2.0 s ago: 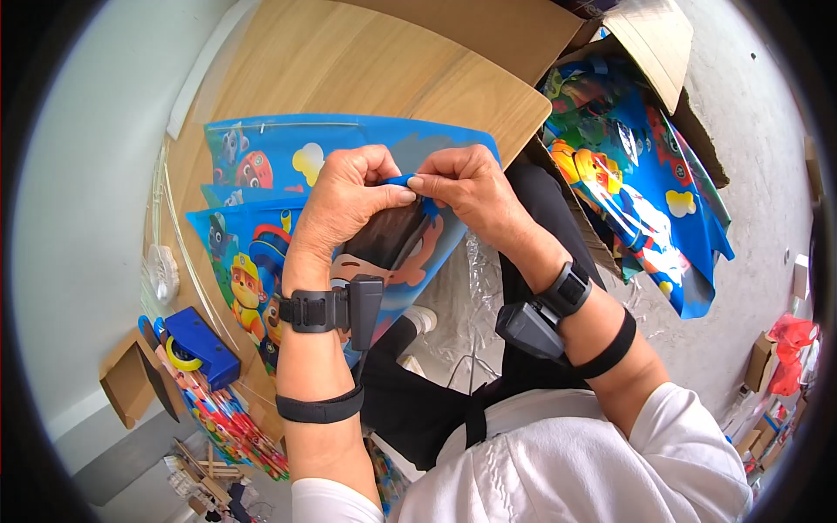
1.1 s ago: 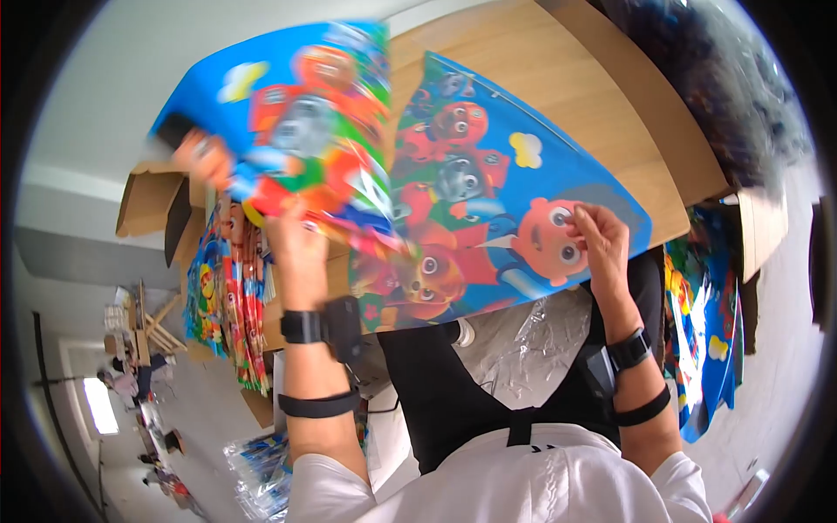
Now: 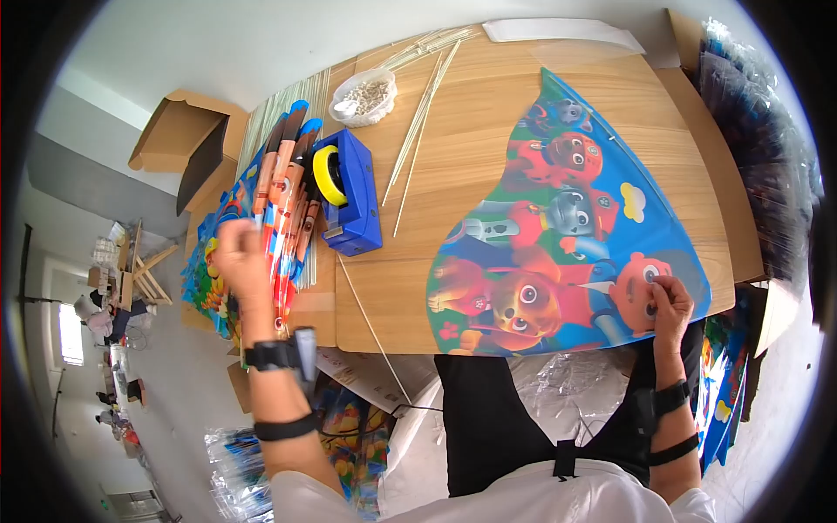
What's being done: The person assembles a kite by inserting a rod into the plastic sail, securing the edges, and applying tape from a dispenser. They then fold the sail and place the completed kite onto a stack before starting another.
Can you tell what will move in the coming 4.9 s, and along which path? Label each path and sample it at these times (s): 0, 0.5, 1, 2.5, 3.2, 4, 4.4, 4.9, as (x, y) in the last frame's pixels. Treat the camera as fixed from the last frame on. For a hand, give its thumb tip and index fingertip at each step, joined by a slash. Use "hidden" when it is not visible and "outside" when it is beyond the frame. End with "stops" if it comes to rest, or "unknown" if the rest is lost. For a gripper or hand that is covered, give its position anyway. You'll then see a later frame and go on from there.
thin white rod: (408, 137) (419, 121) (426, 124) (583, 299) (596, 303) (633, 298) stops
left hand: (252, 226)/(253, 225) (402, 203)/(399, 201) (408, 209)/(402, 211) (454, 311)/(465, 303) (466, 311)/(473, 303) (532, 301)/(536, 297) (538, 300)/(541, 296) (539, 304)/(543, 297)
right hand: (657, 284)/(654, 280) (657, 284)/(655, 281) (656, 285)/(654, 282) (643, 296)/(645, 293) stops

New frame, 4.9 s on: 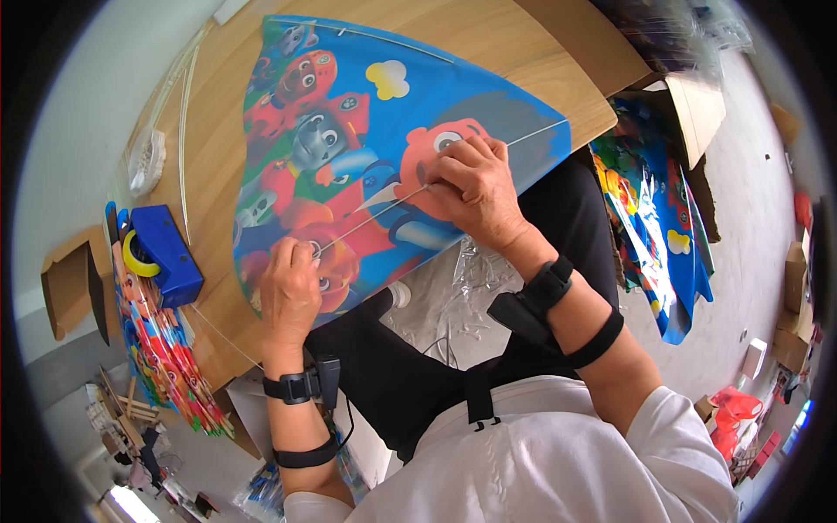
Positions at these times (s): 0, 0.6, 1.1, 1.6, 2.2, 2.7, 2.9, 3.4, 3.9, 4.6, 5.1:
thin white rod: (235, 346) (235, 346) (235, 346) (256, 395) (255, 395) (258, 416) (271, 429) (229, 348) (219, 301) stops
strip of clear tape: hidden hidden hidden hidden (162, 280) (251, 431) (277, 430) (255, 387) (229, 393) (245, 391) (287, 381)
left hand: (312, 262)/(311, 253) (258, 379)/(254, 391) (299, 395)/(304, 400) (236, 415)/(238, 409) (153, 278)/(154, 281) (294, 464)/(296, 470) (352, 483)/(356, 487) (343, 476)/(343, 479) (348, 476)/(345, 475) (358, 475)/(357, 478) (346, 476)/(342, 477)
right hand: (440, 187)/(440, 182) (382, 265)/(373, 261) (271, 376)/(283, 372) (300, 424)/(306, 425) (293, 412)/(299, 417) (288, 419)/(296, 423) (290, 422)/(296, 425) (251, 346)/(254, 349) (161, 306)/(164, 305) (167, 303)/(172, 304) (224, 198)/(230, 190)

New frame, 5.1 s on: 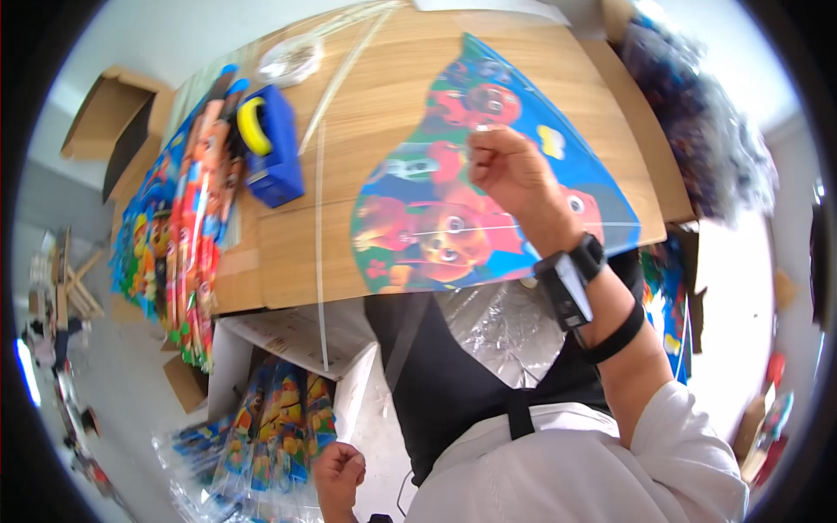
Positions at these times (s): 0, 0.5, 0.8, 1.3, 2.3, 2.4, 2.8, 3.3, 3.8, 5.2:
strip of clear tape: (412, 314) (567, 289) (578, 250) (560, 223) (545, 228) (544, 228) (544, 226) (543, 225) (543, 224) (526, 229)
left hand: (360, 458)/(356, 457) (410, 351)/(405, 351) (414, 279)/(413, 280) (416, 228)/(417, 229) (414, 230)/(414, 230) (412, 231)/(412, 231) (414, 227)/(413, 226) (414, 224)/(412, 224) (406, 223)/(399, 222) (313, 188)/(314, 188)
right hand: (475, 134)/(489, 134) (665, 250)/(669, 251) (659, 235)/(661, 241) (642, 225)/(644, 229) stops

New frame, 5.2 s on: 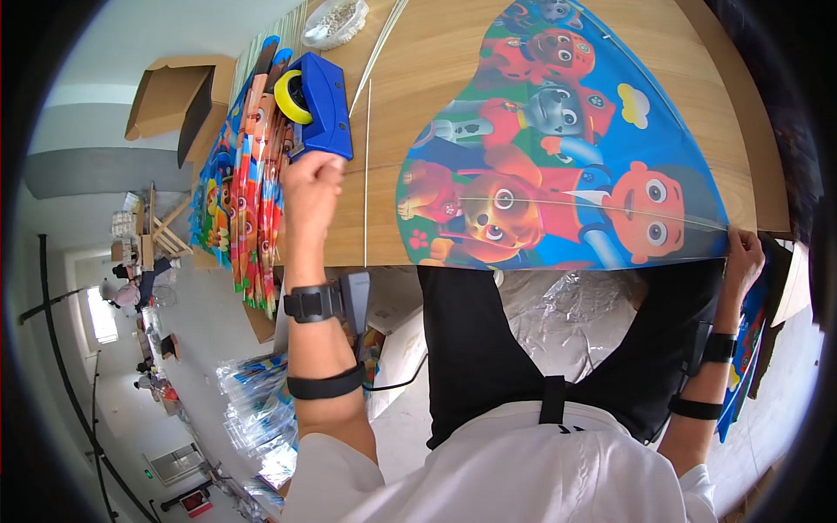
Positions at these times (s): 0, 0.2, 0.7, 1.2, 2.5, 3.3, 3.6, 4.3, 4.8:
blue cartoon kite sail: (562, 163) (562, 163) (562, 163) (562, 163) (562, 163) (581, 146) (583, 142) (563, 153) (561, 153)
thin white rod: (604, 207) (604, 207) (604, 207) (604, 207) (604, 207) (660, 214) (659, 207) (598, 205) (600, 204)
strip of clear tape: (604, 204) (606, 204) (603, 205) (602, 204) (634, 213) hidden hidden hidden hidden
left hand: (343, 163)/(344, 162) (450, 220)/(444, 185) (463, 229)/(450, 193) (447, 193)/(419, 165) (636, 252)/(636, 196) (733, 223)/(742, 215) (735, 218)/(738, 209) (655, 99)/(664, 102) (650, 110)/(658, 108)

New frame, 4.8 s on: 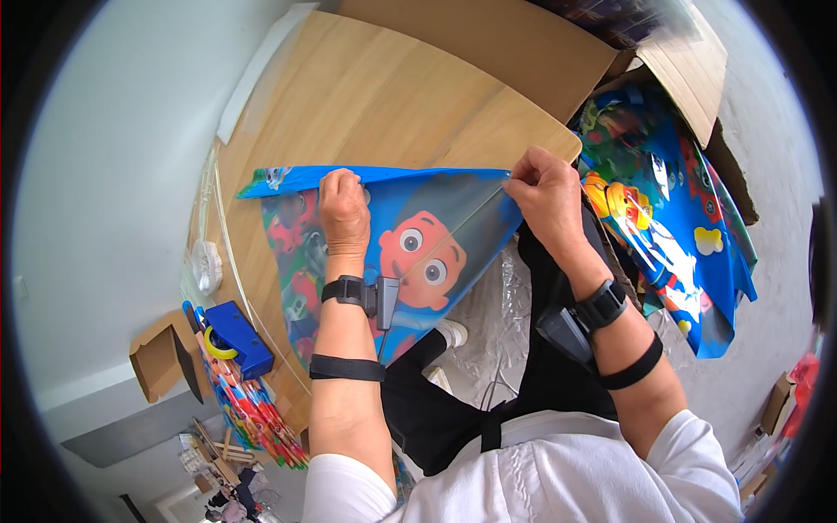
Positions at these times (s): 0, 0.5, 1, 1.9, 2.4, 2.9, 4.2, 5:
blue cartoon kite sail: (373, 248) (362, 243) (361, 243) (357, 238) (356, 237) (350, 237) (392, 250) (404, 257)
thin white rod: (408, 271) (420, 261) (418, 258) (431, 243) (422, 244) (419, 247) (421, 163) (407, 226)
left hand: (355, 185)/(356, 176) (412, 158)/(411, 142) (453, 177)/(452, 169) (491, 185)/(488, 178) (497, 181)/(494, 175) (494, 178)/(490, 171) (418, 140)/(406, 127) (392, 245)/(385, 221)
right hand: (516, 184)/(520, 181) (516, 184)/(522, 182) (511, 184)/(521, 180) (510, 179)/(518, 176) (515, 167)/(520, 173) (529, 170)/(526, 163) (451, 182)/(452, 182) (469, 201)/(481, 210)

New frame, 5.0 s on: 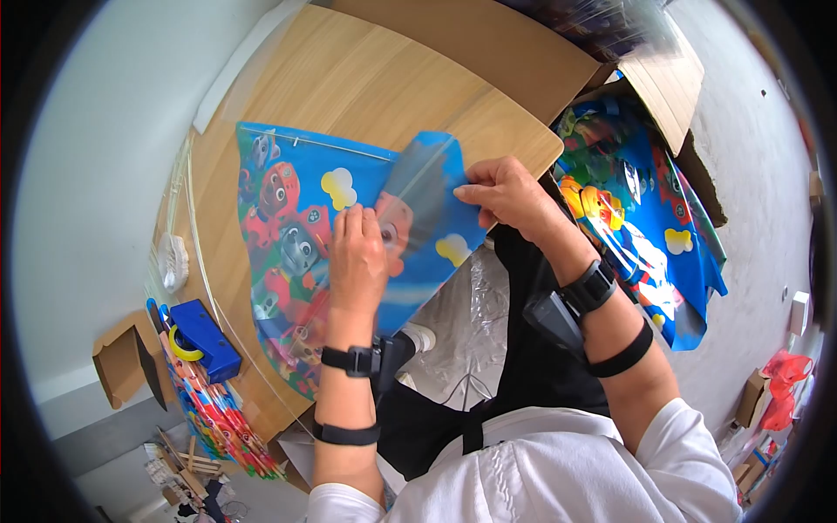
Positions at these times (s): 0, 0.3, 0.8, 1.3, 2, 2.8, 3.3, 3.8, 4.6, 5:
blue cartoon kite sail: (379, 255) (377, 264) (367, 266) (331, 260) (340, 273) (323, 300) (328, 308) (311, 312) (282, 282) (293, 273)
thin white rod: (386, 222) (351, 175) (338, 180) (265, 234) (329, 260) (335, 292) (336, 296) (356, 337) hidden hidden
left hand: (375, 237)/(369, 212) (342, 199)/(337, 174) (325, 190)/(322, 184) (261, 231)/(262, 231) (295, 242)/(277, 234) (371, 408)/(365, 386) (395, 436)/(395, 417) (214, 413)/(211, 391) (213, 301)/(210, 304) (201, 373)/(204, 374)
right hand: (457, 193)/(468, 203) (431, 163)/(432, 166) (451, 206)/(465, 196) (468, 163)/(462, 138) (431, 205)/(441, 210) (475, 188)/(455, 204) (465, 202)/(466, 178) (456, 205)/(450, 192) (408, 206)/(411, 207) (414, 205)/(420, 206)

